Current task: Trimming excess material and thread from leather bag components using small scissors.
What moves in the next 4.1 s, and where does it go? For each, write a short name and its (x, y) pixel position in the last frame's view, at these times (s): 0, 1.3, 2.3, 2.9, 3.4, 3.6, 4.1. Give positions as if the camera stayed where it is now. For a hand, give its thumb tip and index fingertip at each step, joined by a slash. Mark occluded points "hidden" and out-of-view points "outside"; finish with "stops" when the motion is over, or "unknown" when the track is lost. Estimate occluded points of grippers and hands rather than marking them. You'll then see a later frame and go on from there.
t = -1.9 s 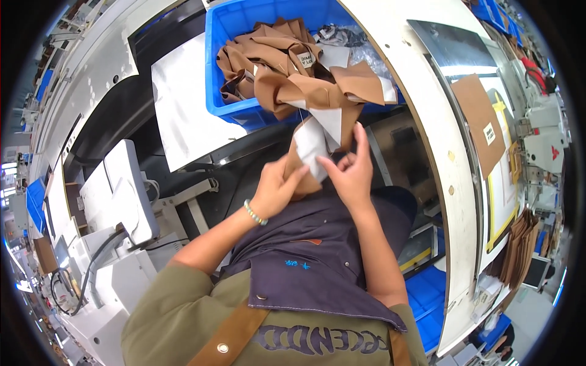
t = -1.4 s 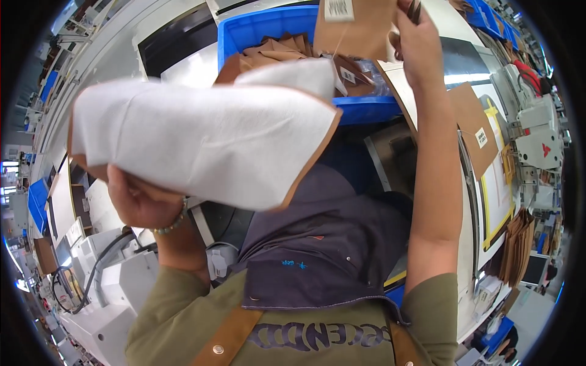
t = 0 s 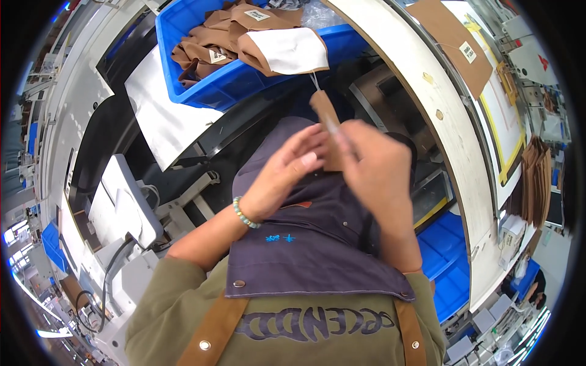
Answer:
brown leather panel with white backing: (327, 128) (273, 163) hidden hidden hidden hidden hidden
brown leather panel with white backing: (284, 50) (305, 68) (273, 144) (274, 157) (267, 166) stops
brown leather panel with white backing: (266, 18) (266, 18) (266, 18) (294, 62) (315, 110) (318, 110) (320, 106)
left hand: (308, 151)/(318, 134) (256, 158)/(255, 136) (251, 127)/(278, 124) (249, 152)/(257, 140) (238, 145)/(249, 135) stops
right hand: (342, 144)/(345, 133) (335, 114)/(343, 115) (303, 185)/(304, 179) (304, 110)/(289, 107) (308, 142)/(319, 139) (306, 139)/(316, 136) (314, 128)/(321, 127)

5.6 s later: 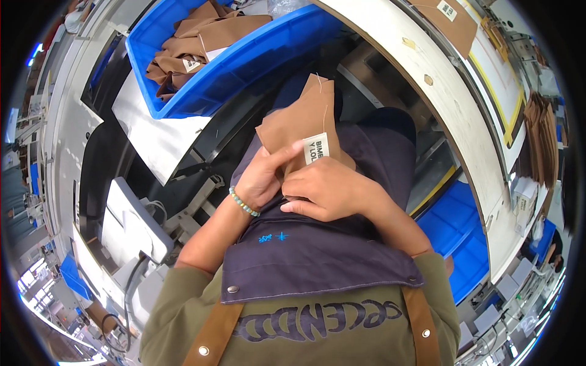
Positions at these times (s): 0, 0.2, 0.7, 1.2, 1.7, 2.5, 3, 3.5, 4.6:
small thread scissors: hidden hidden hidden hidden (348, 141) (354, 135) (345, 124) hidden hidden
brown leather panel with white backing: (302, 128) (292, 122) (474, 227) (461, 305) hidden hidden hidden hidden hidden
brown leather panel with white backing: hidden hidden hidden hidden hidden (224, 53) (256, 45) (379, 166) (325, 175)
brown leather panel with white backing: hidden hidden hidden hidden hidden (253, 33) outside (317, 55) (300, 84)
left hand: (280, 130)/(300, 123) (276, 125)/(276, 115) (472, 211)/(475, 201) (442, 281)/(443, 279) outside (225, 50)/(229, 37) (233, 47)/(248, 64) (356, 213)/(343, 209) (313, 158)/(317, 151)
right hand: (288, 208)/(302, 198) (318, 175)/(317, 177) (383, 121)/(369, 123) (332, 113)/(322, 122) (347, 118)/(337, 128) (352, 110)/(341, 118) (343, 96)/(323, 102) (396, 125)/(373, 114) (333, 129)/(310, 126)

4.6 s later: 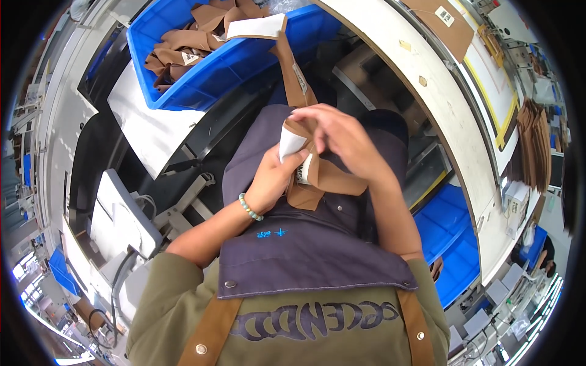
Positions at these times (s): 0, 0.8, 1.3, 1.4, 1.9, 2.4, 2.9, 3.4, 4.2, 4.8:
small thread scissors: hidden hidden (340, 106) (341, 117) (305, 158) (287, 168) hidden hidden hidden hidden
brown leather panel with white backing: (316, 169) (308, 166) (274, 145) (269, 140) (259, 141) hidden hidden hidden hidden hidden
brown leather panel with white backing: (295, 78) (311, 83) (296, 76) (295, 78) (285, 108) (269, 107) (289, 169) (276, 153) (276, 151) (205, 122)
brown leather panel with white backing: (256, 27) (256, 27) (256, 27) (256, 27) (256, 27) (256, 27) (248, 82) (304, 73) (312, 69) (327, 57)
left hand: (304, 152)/(309, 146) (291, 152)/(288, 138) (258, 135)/(256, 121) (256, 133)/(256, 121) (265, 127)/(288, 122) (240, 115)/(265, 103) (281, 181)/(287, 166) (253, 155)/(256, 140) (246, 148)/(250, 144) (182, 123)/(185, 113)
right hand: (326, 122)/(303, 120) (313, 127)/(317, 123) (332, 107)/(329, 109) (331, 118)/(327, 118) (294, 163)/(292, 158) (281, 171)/(282, 163) (306, 116)/(287, 124) (316, 119)/(324, 115) (328, 105)/(340, 107) (353, 113)/(365, 114)

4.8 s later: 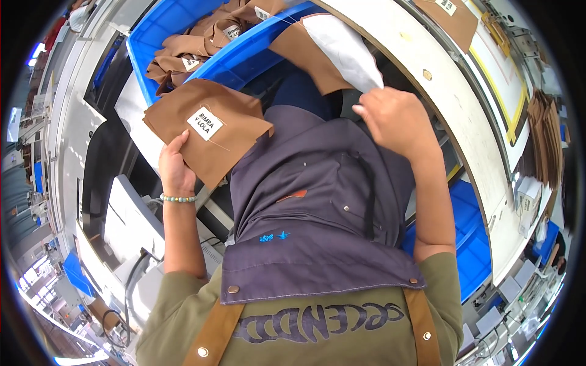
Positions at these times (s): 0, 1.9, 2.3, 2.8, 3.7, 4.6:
brown leather panel with white backing: (330, 53) (274, 155) (277, 156) (226, 137) (224, 144) (236, 130)
brown leather panel with white backing: (263, 12) (290, 57) (293, 54) (292, 57) (285, 69) (454, 92)
brown leather panel with white backing: hidden (249, 17) (249, 17) (249, 17) (249, 17) (333, 55)
left hand: (185, 130)/(188, 119) (248, 148)/(251, 141) (248, 150)/(248, 138) (194, 136)/(196, 127) (203, 154)/(215, 139) (217, 130)/(238, 118)
right hand: (356, 111)/(368, 112) (307, 113)/(313, 106) (308, 101)/(315, 93) (321, 100)/(328, 86) (295, 68)/(291, 72) (484, 74)/(494, 51)

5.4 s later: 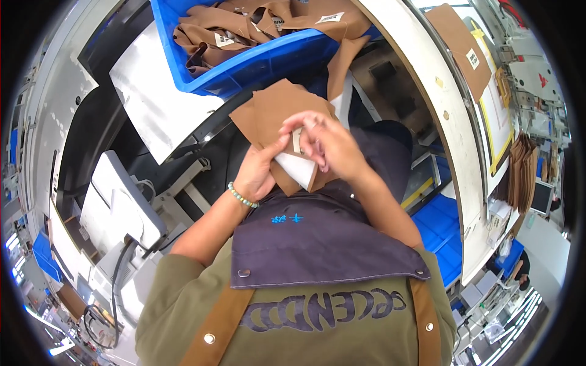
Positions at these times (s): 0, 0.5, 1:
brown leather panel with white backing: (245, 119) (243, 109) (222, 105)
brown leather panel with white backing: (293, 133) (300, 138) (277, 130)
brown leather panel with white backing: (342, 71) (342, 71) (338, 85)
left hand: (282, 135)/(289, 127) (273, 136)/(283, 130) (257, 128)/(259, 116)
right hand: (312, 119)/(292, 123) (321, 100)/(319, 97) (326, 80)/(322, 68)

